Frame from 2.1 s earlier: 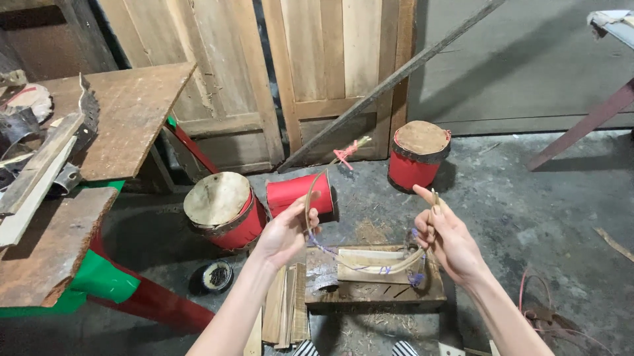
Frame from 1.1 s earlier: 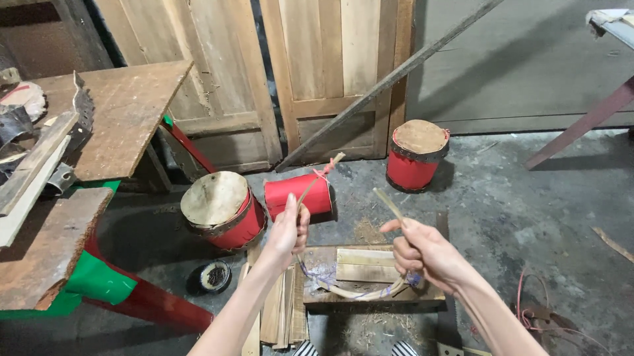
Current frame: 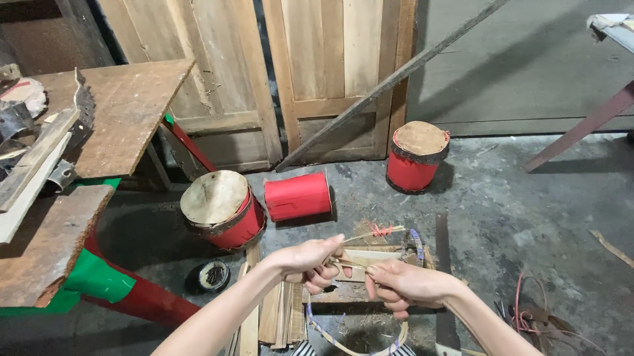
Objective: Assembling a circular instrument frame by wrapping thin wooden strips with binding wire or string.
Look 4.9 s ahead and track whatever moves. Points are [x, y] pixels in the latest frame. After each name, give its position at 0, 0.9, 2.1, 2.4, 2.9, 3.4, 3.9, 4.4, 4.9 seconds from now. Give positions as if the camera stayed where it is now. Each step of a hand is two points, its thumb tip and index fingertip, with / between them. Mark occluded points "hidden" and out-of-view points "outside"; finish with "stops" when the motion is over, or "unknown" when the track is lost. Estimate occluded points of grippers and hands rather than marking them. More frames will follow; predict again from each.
bamboo strip hoop with purple binding: [357, 302] [367, 300] [389, 294] [378, 253] [389, 247] [400, 243] [403, 246] [401, 243] [399, 241]
red binding wire: [382, 231] [391, 262] [393, 244] [366, 200] [384, 213] [401, 222] stops
left hand: [346, 236]/[346, 275] [359, 269]/[354, 305] [357, 261]/[357, 290] [345, 226]/[356, 248] [377, 240]/[391, 258] [399, 252]/[406, 261] [402, 256]/[400, 252] [398, 254]/[399, 250] [396, 250]/[401, 247]
right hand: [367, 268]/[374, 296] [374, 292]/[385, 322] [380, 264]/[396, 274] [440, 220]/[427, 213] [440, 258]/[433, 249] [423, 247]/[407, 245] [424, 247]/[409, 246] [419, 245]/[406, 244] [415, 243]/[404, 245]

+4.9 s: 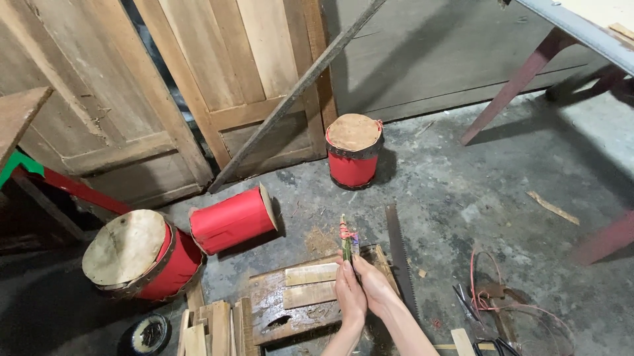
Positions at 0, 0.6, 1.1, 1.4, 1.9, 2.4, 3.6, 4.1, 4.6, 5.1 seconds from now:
bamboo strip hoop with purple binding: [348, 252] [344, 253] [350, 258] [351, 260] [350, 259] [350, 259] [306, 263] [288, 286] [277, 300] [289, 307]
red binding wire: [346, 230] [343, 233] [351, 231] [351, 230] [349, 232] [348, 233] [277, 225] [247, 230] [241, 244] [262, 248]
left hand: [345, 264]/[352, 257] [342, 265]/[348, 256] [345, 261]/[355, 256] [345, 258]/[355, 257] [345, 263]/[358, 260] [346, 265]/[357, 259] [272, 258]/[290, 266] [234, 273]/[254, 292] [226, 293]/[248, 320] [244, 295]/[262, 321]
right hand: [364, 252]/[355, 253] [357, 254]/[350, 256] [351, 256]/[343, 257] [352, 254]/[344, 253] [354, 254]/[341, 256] [352, 255]/[339, 256] [355, 252]/[347, 254] [297, 354]/[313, 247] outside/[280, 261] outside/[285, 268]

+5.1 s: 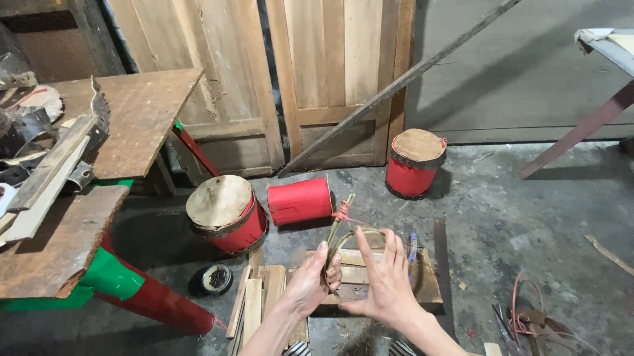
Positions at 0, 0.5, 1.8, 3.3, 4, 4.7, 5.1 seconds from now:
bamboo strip hoop with purple binding: [357, 262] [361, 274] [383, 279] [374, 284] [344, 277] [346, 273] [345, 249]
red binding wire: [343, 212] [347, 223] [351, 223] [358, 231] hidden hidden hidden
left hand: [326, 242]/[336, 266] [331, 252]/[340, 278] [338, 254]/[351, 282] [335, 255]/[342, 278] [340, 251]/[334, 279] [338, 234]/[336, 252] [307, 212]/[330, 227]
right hand: [342, 309]/[359, 231] [344, 319]/[354, 243] [360, 240]/[361, 242] [353, 252]/[349, 261] [354, 255]/[350, 241] [355, 244]/[354, 242] [369, 231]/[365, 236]

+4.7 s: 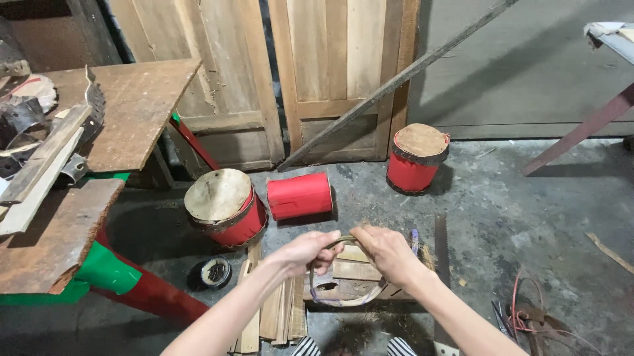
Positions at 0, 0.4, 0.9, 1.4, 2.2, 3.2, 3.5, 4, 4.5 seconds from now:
bamboo strip hoop with purple binding: [348, 271] [346, 247] [349, 252] [347, 259] [341, 267] [346, 274] [352, 282] [361, 292] [364, 292]
left hand: [340, 232]/[338, 250] [308, 209]/[332, 224] [319, 219]/[329, 235] [342, 217]/[349, 237] [338, 221]/[334, 238] [345, 233]/[341, 245] [348, 240]/[344, 252] [363, 253]/[359, 262] [355, 244]/[356, 266]
right hand: [357, 242]/[356, 240] [371, 229]/[367, 233] [375, 234]/[369, 239] [372, 235]/[368, 231] [362, 239]/[364, 246] [360, 247]/[367, 261] [364, 254]/[373, 266] [366, 260]/[377, 269] [367, 255]/[376, 258]

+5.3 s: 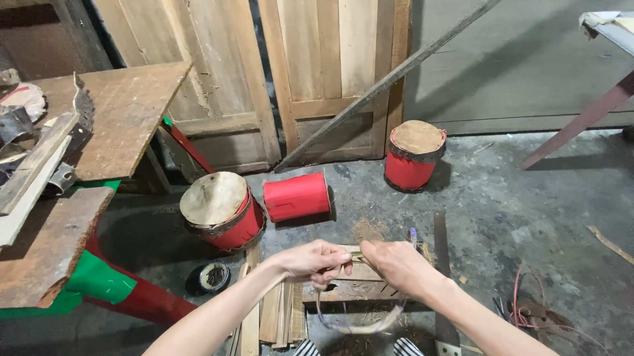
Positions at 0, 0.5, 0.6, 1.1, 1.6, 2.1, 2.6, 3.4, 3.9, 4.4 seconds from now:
bamboo strip hoop with purple binding: [361, 292] [364, 293] [362, 293] [366, 285] [370, 295] [360, 295] [348, 260] [371, 274] [366, 271] [347, 281]
red binding wire: hidden hidden hidden hidden hidden hidden [336, 206] [370, 213] [366, 212] [362, 230]
left hand: [348, 258]/[347, 274] [340, 267]/[343, 276] [342, 266]/[342, 276] [346, 254]/[340, 257] [348, 263]/[355, 263] [340, 256]/[347, 259] [313, 233]/[320, 239] [353, 231]/[347, 240] [340, 229]/[341, 243] [322, 244]/[332, 243]
right hand: [381, 255]/[377, 260] [382, 258]/[383, 263] [381, 258]/[381, 261] [392, 251]/[382, 253] [386, 260]/[382, 263] [365, 259]/[371, 254] [403, 225]/[369, 223] [405, 247]/[349, 246] [394, 245]/[351, 243] [367, 248]/[370, 217]

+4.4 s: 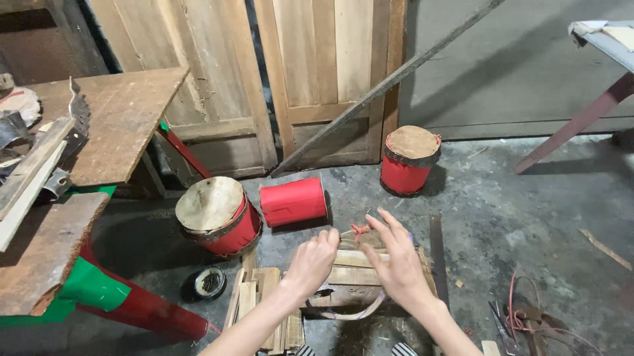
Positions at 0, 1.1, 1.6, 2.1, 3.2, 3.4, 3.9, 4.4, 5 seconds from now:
bamboo strip hoop with purple binding: [345, 282] [316, 260] [325, 272] [284, 272] [323, 282] [305, 273] [247, 263] [242, 264] [243, 258]
red binding wire: [360, 231] [364, 254] [360, 255] [362, 246] [343, 261] [347, 260] [322, 247] [315, 254] [306, 258]
left hand: [320, 245]/[330, 244] [312, 238]/[318, 247] [363, 253]/[363, 260] [326, 244]/[327, 254] [337, 248]/[335, 266] [329, 243]/[327, 254] [269, 234]/[274, 246] [257, 239]/[262, 252] [238, 239]/[244, 249]
right hand: [364, 248]/[367, 218] [372, 252]/[366, 242] [366, 254]/[364, 251] [399, 243]/[393, 239] [352, 258]/[343, 261] [358, 267]/[351, 267] [380, 259]/[371, 264] [378, 267]/[367, 277] [384, 270]/[370, 266]

